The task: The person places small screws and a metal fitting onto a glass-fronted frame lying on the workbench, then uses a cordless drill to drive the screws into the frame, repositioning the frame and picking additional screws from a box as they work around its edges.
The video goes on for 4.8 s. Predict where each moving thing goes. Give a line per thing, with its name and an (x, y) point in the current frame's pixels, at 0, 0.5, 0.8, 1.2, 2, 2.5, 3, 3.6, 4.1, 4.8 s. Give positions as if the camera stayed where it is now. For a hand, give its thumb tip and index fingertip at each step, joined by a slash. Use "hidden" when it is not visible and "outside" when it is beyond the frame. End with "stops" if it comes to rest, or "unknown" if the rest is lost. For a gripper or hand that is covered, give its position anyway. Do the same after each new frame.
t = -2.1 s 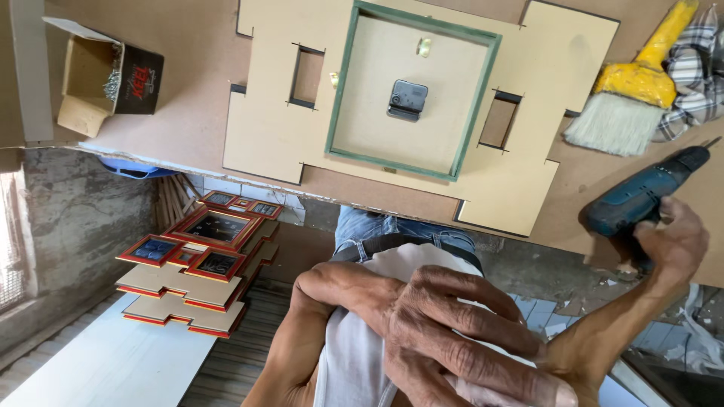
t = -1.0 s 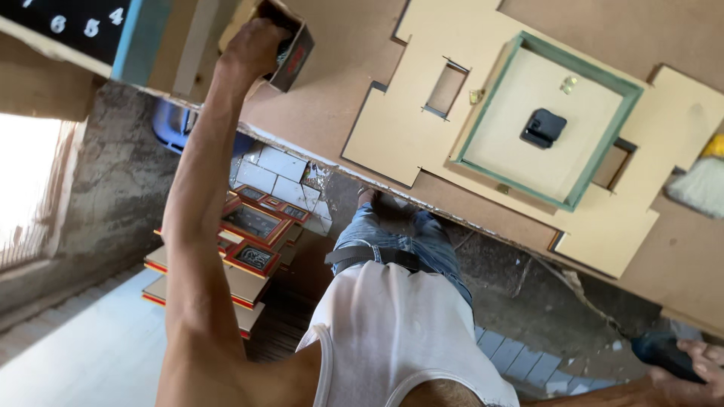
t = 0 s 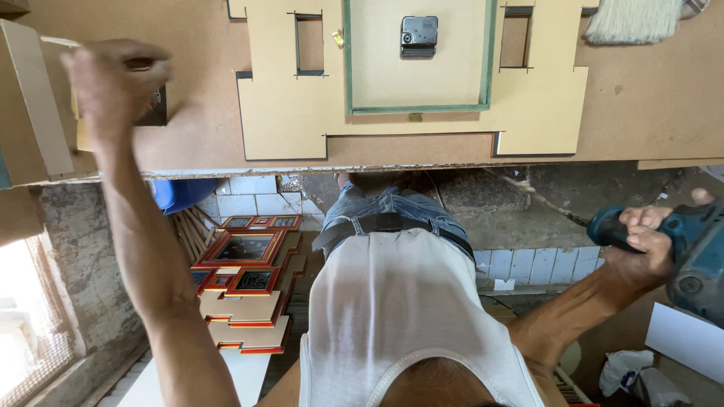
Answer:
blue electric drill: (692, 254) (603, 210) (577, 214) (532, 215) (500, 228) (489, 222) (496, 226) (508, 229) (533, 223) (512, 209)
small silver screw: hidden hidden hidden hidden hidden (420, 106) (426, 107) (439, 117) (452, 117) (435, 137)
left hand: (160, 62)/(157, 55) (390, 68)/(395, 75) (394, 66)/(396, 65) (397, 62)/(398, 57) (406, 86)/(405, 79) (417, 103)/(428, 100) (426, 106)/(439, 108) (443, 118)/(451, 116) (411, 125)/(413, 106) (419, 151)/(425, 133)
right hand: (643, 235)/(692, 203) (530, 225)/(562, 185) (511, 234)/(534, 193) (479, 239)/(497, 198) (454, 257)/(466, 219) (446, 251)/(456, 215) (450, 251)/(460, 217) (462, 254)/(470, 224) (485, 255)/(494, 223) (478, 240)/(487, 219)

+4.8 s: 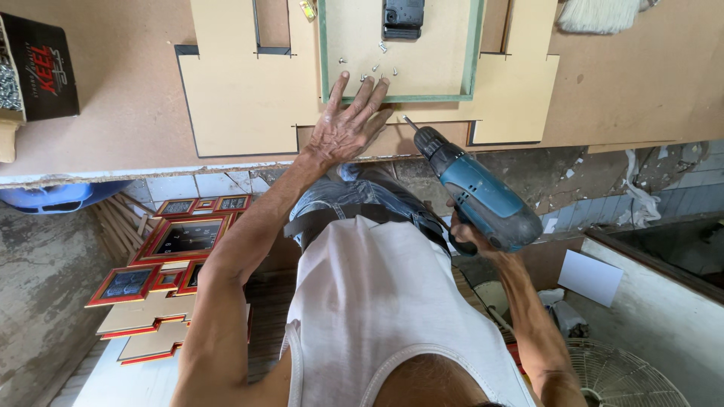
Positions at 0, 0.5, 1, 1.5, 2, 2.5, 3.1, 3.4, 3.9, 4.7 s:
blue electric drill: (480, 194) (473, 186) (484, 174) (494, 161) (492, 169) (489, 169) (503, 207) (518, 204) (493, 215) (477, 216)
small silver screw: (405, 118) (402, 113) (401, 110) (402, 113) (404, 115) (398, 110) (390, 105) (390, 105) (390, 105) hidden
small silver screw: hidden hidden hidden hidden hidden hidden hidden hidden (382, 86) (392, 102)
left hand: (383, 128)/(389, 108) (382, 130)/(393, 112) (381, 131)/(393, 110) (380, 135)/(391, 111) (381, 135)/(388, 109) (383, 133)/(389, 107) (372, 62)/(378, 72) (380, 60)/(380, 62) (374, 84)/(378, 79) (385, 97)/(394, 97)
right hand: (448, 227)/(454, 203) (441, 219)/(448, 198) (457, 214)/(460, 194) (488, 202)/(496, 193) (488, 209)/(495, 193) (465, 211)/(470, 188) (468, 233)/(471, 210) (472, 230)/(484, 206) (450, 246)/(453, 214) (434, 246)/(437, 216)

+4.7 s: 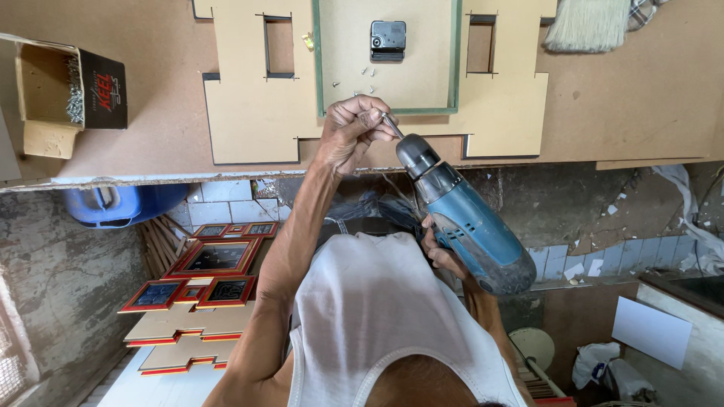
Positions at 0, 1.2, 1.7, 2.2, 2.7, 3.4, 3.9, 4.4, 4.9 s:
blue electric drill: (467, 220) (404, 252) (377, 258) (377, 241) (373, 223) stops
small silver screw: (384, 115) (375, 135) (374, 145) (390, 154) (388, 138) (391, 138) (391, 135) (393, 131) (391, 128)
left hand: (377, 110)/(386, 111) (369, 133)/(380, 133) (371, 141)/(387, 139) (358, 161)/(401, 107) (367, 149)/(400, 109) (367, 148)/(399, 113) (366, 154)/(401, 113) (366, 137)/(402, 112) (367, 135)/(402, 113)
right hand: (426, 250)/(428, 220) (357, 269)/(367, 241) (328, 270)/(342, 243) (336, 258)/(343, 230) (336, 237)/(340, 212) (338, 235)/(342, 211) (336, 235)/(340, 220) stops

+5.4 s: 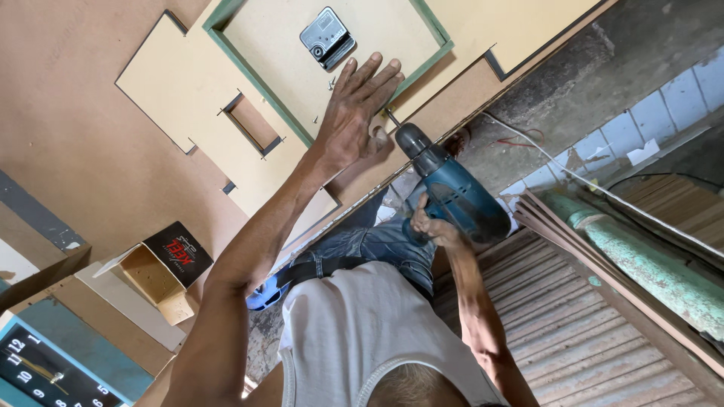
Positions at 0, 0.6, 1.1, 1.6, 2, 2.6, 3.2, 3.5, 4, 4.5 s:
blue electric drill: (455, 190) (703, 162) outside outside outside outside outside outside outside outside
small silver screw: hidden hidden hidden hidden hidden (301, 8) (312, 7) (308, 5) outside outside
left hand: (372, 124)/(399, 74) (351, 87)/(352, 73) (337, 83)/(341, 87) (351, 75)/(351, 80) (338, 76)/(336, 58) (294, 15)/(301, 4) (305, 16)/(313, 6) (300, 12)/(308, 0) outside outside
right hand: (424, 228)/(419, 204) (594, 203)/(607, 153) outside outside outside (487, 75)/(459, 39) (465, 69)/(435, 31) (469, 53)/(440, 12) outside outside

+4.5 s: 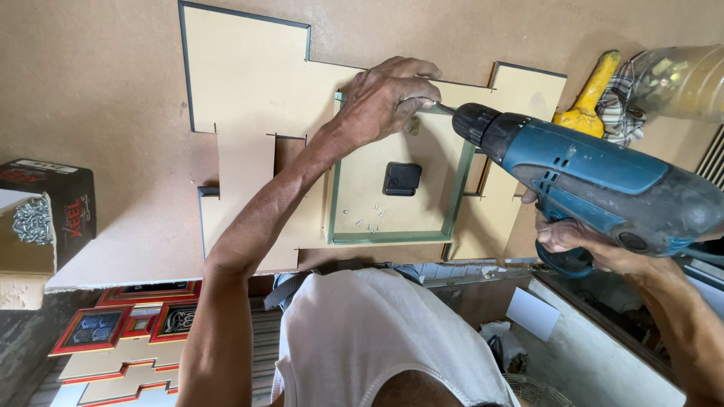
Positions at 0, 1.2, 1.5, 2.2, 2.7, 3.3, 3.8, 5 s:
blue electric drill: (594, 181) (552, 138) (546, 130) (542, 123) (537, 106) (531, 104) (525, 102) (531, 272)
small silver screw: (436, 104) (420, 101) (416, 100) (414, 98) (414, 96) (413, 95) (413, 97) hidden
left hand: (425, 111)/(433, 104) (387, 148)/(409, 110) (393, 142)/(405, 120) (393, 140)/(407, 121) (398, 137)/(408, 116) (395, 136)/(402, 119) (397, 136)/(400, 121) (359, 176)/(365, 172)
right hand: (538, 239)/(532, 199) (526, 195)/(518, 166) (522, 187)/(513, 156) (521, 179)/(509, 154) (519, 165)/(511, 154) (519, 166)/(522, 159) (511, 167)/(514, 163) (477, 283)/(490, 257)

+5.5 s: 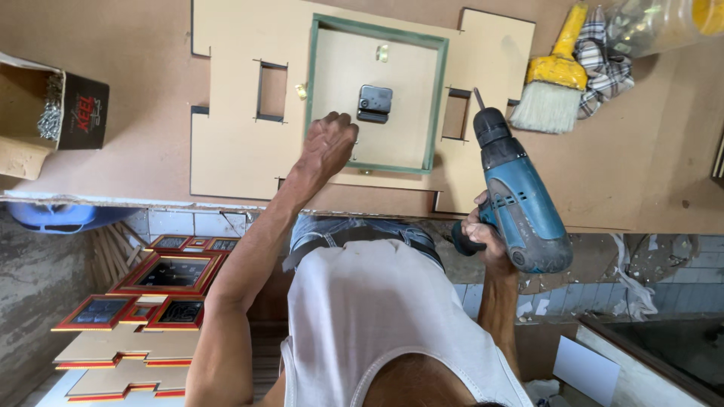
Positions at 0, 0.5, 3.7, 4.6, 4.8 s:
blue electric drill: (520, 201) (502, 242) hidden hidden (487, 248)
small silver screw: hidden (413, 138) (472, 118) (451, 120) (450, 118)
left hand: (342, 133)/(345, 136) (407, 134)/(409, 128) (467, 113)/(472, 114) (449, 113)/(455, 114) (447, 114)/(453, 115)
right hand: (474, 227)/(481, 199) (492, 258)/(464, 236) unknown

